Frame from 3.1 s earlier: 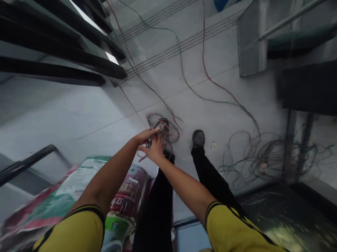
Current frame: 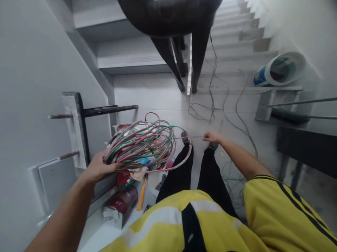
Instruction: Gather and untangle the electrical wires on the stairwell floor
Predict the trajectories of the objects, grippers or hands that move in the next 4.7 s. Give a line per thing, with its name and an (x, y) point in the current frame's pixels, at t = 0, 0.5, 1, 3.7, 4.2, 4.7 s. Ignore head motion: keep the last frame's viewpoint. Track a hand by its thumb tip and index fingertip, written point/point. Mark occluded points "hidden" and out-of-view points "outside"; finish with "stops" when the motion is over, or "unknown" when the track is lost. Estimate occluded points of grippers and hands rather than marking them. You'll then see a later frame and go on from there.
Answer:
coiled bundle of red and green wires: (142, 145) (141, 143) (156, 139) (121, 125) (166, 124) (188, 120)
left hand: (124, 162)/(122, 154) (122, 152)/(119, 151) (161, 141)/(157, 144) unknown
right hand: (204, 140)/(206, 140) (242, 147)/(239, 148) (171, 157)/(175, 152) (199, 120)/(197, 119) (187, 135)/(189, 135) (195, 123)/(195, 118)

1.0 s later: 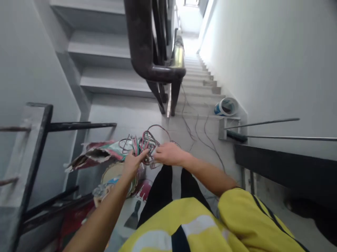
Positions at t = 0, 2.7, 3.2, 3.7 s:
coiled bundle of red and green wires: (143, 147) (107, 137) (151, 137) (169, 134)
right hand: (156, 161)/(159, 158) (178, 136)/(177, 135) (169, 146)/(170, 147) (175, 137)/(175, 133)

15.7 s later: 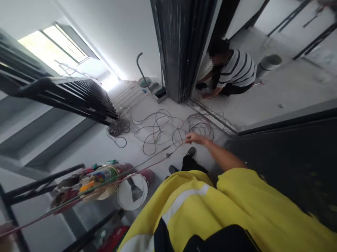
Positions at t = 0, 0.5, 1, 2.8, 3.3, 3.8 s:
loose extension cord with yellow socket: (182, 134) (172, 160) (170, 158) (181, 155) (181, 163) (164, 165)
right hand: (181, 146)/(186, 147) (94, 37)/(133, 50) unknown

